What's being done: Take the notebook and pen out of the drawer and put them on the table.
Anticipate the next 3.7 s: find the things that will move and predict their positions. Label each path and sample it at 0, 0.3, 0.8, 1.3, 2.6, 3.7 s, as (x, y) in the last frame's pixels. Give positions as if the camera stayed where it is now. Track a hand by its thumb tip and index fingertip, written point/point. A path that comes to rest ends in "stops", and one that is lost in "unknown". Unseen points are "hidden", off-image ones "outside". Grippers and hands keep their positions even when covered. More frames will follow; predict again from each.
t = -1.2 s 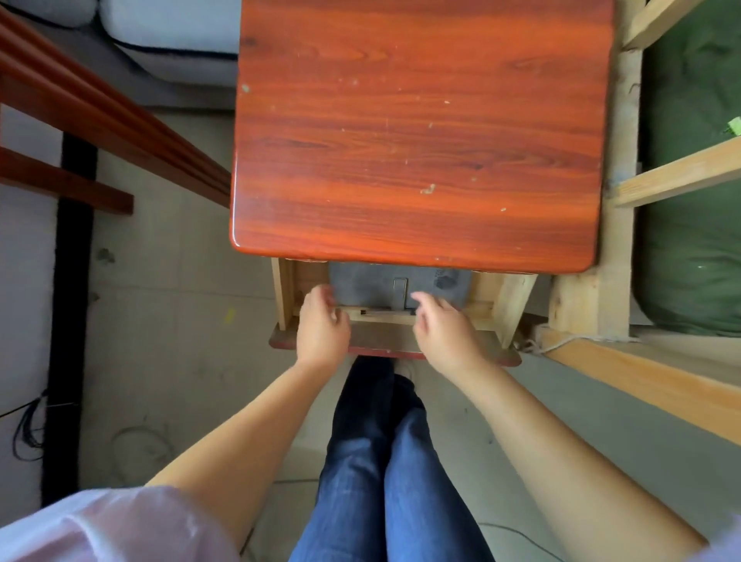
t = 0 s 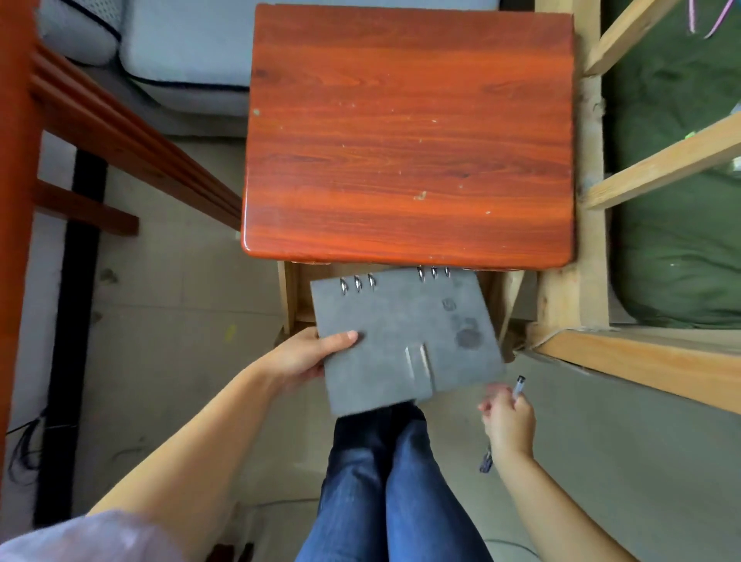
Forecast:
gray ring-bound notebook: (405, 338) (381, 419) (387, 386) (388, 312) hidden outside
black and clear pen: (502, 424) (493, 415) (470, 378) (476, 299) hidden outside
wooden drawer with red front: (396, 311) (396, 311) (399, 303) (391, 265) hidden hidden
left hand: (363, 340)/(363, 337) (347, 421)/(319, 418) (380, 386)/(385, 378) (375, 312)/(385, 306) unknown
right hand: (498, 399)/(484, 393) (478, 395)/(463, 381) (473, 365)/(464, 350) (481, 291)/(470, 272) unknown

